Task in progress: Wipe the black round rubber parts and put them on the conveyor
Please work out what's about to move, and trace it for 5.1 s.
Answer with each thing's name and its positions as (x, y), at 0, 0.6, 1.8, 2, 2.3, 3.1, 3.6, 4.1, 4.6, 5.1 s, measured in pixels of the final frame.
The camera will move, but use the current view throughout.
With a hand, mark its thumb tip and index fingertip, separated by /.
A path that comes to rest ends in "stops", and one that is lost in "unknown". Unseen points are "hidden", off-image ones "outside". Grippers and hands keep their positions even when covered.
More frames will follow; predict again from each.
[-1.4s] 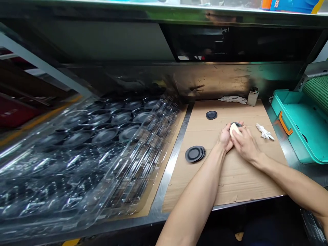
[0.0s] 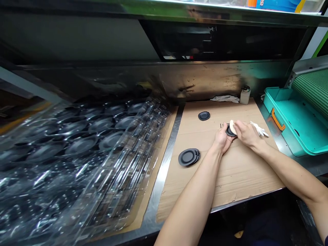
black round rubber part: (231, 132) (232, 131) (230, 129) (229, 128) (227, 126) (227, 126) (228, 126) (228, 127) (228, 128) (232, 132)
cream half-round sponge: (233, 126) (234, 124) (252, 131) stops
small white rag: (259, 130) (259, 130) (231, 127) (240, 113) (253, 92) (249, 87) (232, 124) (228, 129) (228, 125) (230, 124)
left hand: (226, 122)/(233, 123) (228, 122)/(233, 124) (227, 123)/(234, 122) (222, 122)/(230, 121) (220, 121)/(228, 119) (221, 121)/(228, 119) (222, 121)/(228, 118) (224, 121)/(231, 120) (225, 122)/(231, 122) (229, 121)/(234, 123)
right hand: (235, 125)/(235, 126) (234, 127)/(234, 127) (232, 129)/(231, 131) unknown

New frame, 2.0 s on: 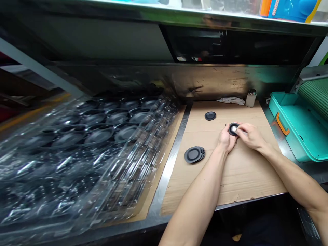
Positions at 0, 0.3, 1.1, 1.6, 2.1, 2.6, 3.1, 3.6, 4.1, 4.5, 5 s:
small white rag: (245, 115) (258, 95) (253, 90) (232, 126) (231, 130) (234, 126) (238, 125) (244, 124) (239, 125) (241, 126) (256, 117)

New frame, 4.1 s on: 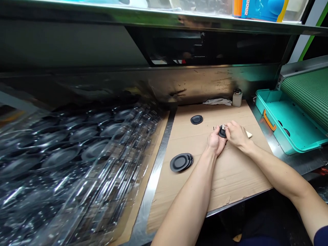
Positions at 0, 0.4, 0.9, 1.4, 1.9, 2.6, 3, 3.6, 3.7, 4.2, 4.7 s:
black round rubber part: (223, 132) (223, 132) (219, 131) (222, 135) (227, 138) (230, 140) (221, 135) (219, 131) stops
cream half-round sponge: (248, 134) (248, 134) (248, 134) hidden hidden hidden hidden (231, 123) (225, 130) (225, 132) (229, 128)
small white rag: (224, 127) (227, 128) (240, 118) (227, 132) (228, 133) (234, 134) (238, 127) (253, 129) stops
left hand: (218, 126)/(224, 126) (218, 127)/(225, 126) (213, 126)/(221, 122) (216, 123)/(230, 131) (224, 122)/(232, 135) (228, 124)/(235, 137) (216, 127)/(231, 132) (211, 125)/(222, 124) (212, 125)/(223, 124) (214, 126)/(224, 126) (212, 127)/(222, 125)
right hand: (225, 131)/(223, 131) (226, 131)/(225, 132) (240, 119)/(238, 118) (229, 129)/(228, 131) (230, 132)/(229, 133) (233, 133)/(232, 136) (236, 128)/(235, 129) (230, 130)/(231, 126) (225, 135)/(224, 134) (227, 138)/(224, 136) (226, 133)/(225, 129)

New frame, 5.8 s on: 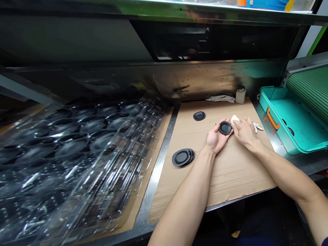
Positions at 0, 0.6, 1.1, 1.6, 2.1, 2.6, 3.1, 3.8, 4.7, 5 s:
black round rubber part: (225, 128) (217, 126) (226, 127) (225, 127) (212, 125) (221, 128) (220, 126) (208, 125) (224, 125) (215, 128)
cream half-round sponge: (235, 120) (233, 136) (233, 136) (233, 136) (232, 129) (234, 120) (221, 129) (232, 138) stops
small white rag: (257, 127) (244, 123) (225, 129) (238, 123) (250, 126) (250, 126) (250, 126) (244, 123) (237, 121) (241, 124)
left hand: (219, 123)/(225, 118) (211, 122)/(218, 116) (223, 123)/(231, 121) (219, 122)/(226, 120) (206, 121)/(216, 117) (216, 122)/(223, 119) (214, 121)/(225, 120) (201, 123)/(212, 117) (220, 116)/(225, 120) (205, 120)/(219, 120)
right hand: (233, 127)/(232, 124) (245, 122)/(243, 121) (229, 130)/(227, 131) (241, 123)/(240, 124) (230, 134)/(229, 130) (231, 126)/(228, 123) (224, 135)/(220, 135) (244, 124)/(243, 122) (238, 123)/(234, 122) (237, 124)/(237, 122)

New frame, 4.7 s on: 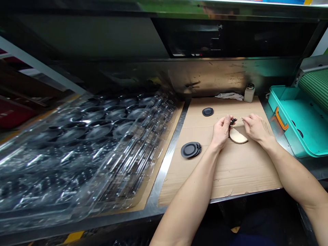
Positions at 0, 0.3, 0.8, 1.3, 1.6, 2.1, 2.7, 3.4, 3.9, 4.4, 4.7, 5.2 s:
black round rubber part: (232, 121) (223, 123) (227, 121) (227, 124) (226, 132) (209, 112) (201, 112) stops
black round rubber part: hidden hidden hidden hidden hidden hidden outside outside outside (224, 126) (229, 125) (231, 127)
black round rubber part: (208, 111) (208, 111) (208, 111) (208, 111) (208, 111) (210, 113) (201, 115) stops
cream half-round sponge: (238, 136) (238, 136) (241, 129) (238, 128) (240, 128) (242, 130) (244, 130) (250, 134) (255, 137) (253, 132) stops
small white rag: (244, 120) (248, 123) (260, 127) (260, 127) (260, 127) (260, 127) (260, 127) (260, 127) (260, 127) (254, 122) (237, 122) (234, 126)
left hand: (228, 113)/(233, 117) (213, 116)/(227, 117) (240, 123)/(221, 107) (233, 120)/(230, 117) (229, 127)/(226, 122) (211, 117)/(209, 103) (206, 118)/(204, 112) outside (321, 79)/(309, 79) (223, 119)/(226, 120) (218, 116)/(231, 118) (225, 119)/(235, 119)
right hand: (245, 121)/(242, 120) (244, 123)/(245, 120) (237, 131)/(238, 127) (237, 131)/(238, 127) (237, 131)/(237, 125) (236, 133)/(237, 127) (235, 133)/(235, 129) unknown

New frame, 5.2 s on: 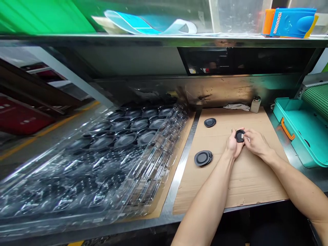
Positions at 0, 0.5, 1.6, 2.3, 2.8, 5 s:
small white rag: (243, 135) (237, 137) (237, 131) (241, 134) (241, 135) hidden

